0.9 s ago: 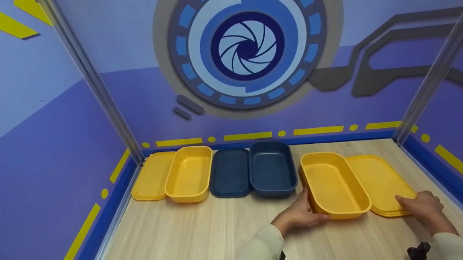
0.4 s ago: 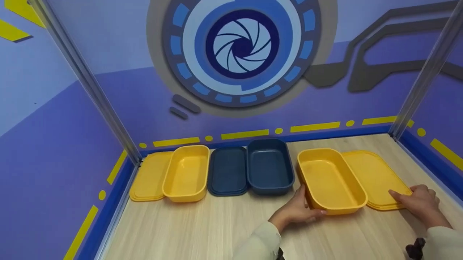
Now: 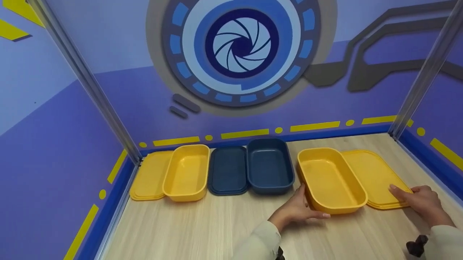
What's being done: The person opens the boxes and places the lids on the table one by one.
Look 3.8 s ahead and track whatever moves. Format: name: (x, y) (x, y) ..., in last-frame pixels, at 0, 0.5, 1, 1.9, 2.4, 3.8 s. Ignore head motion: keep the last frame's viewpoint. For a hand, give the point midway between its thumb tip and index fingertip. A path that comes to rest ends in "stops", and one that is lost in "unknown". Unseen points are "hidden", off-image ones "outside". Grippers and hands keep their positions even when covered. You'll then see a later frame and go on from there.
yellow plastic box: (331, 180) (330, 179) (331, 180) (322, 171) (320, 166) (316, 163)
yellow plastic lid: (376, 178) hidden hidden (361, 164) stops
left hand: (323, 196) (323, 199) (323, 208) (316, 194) (314, 190) (297, 201)

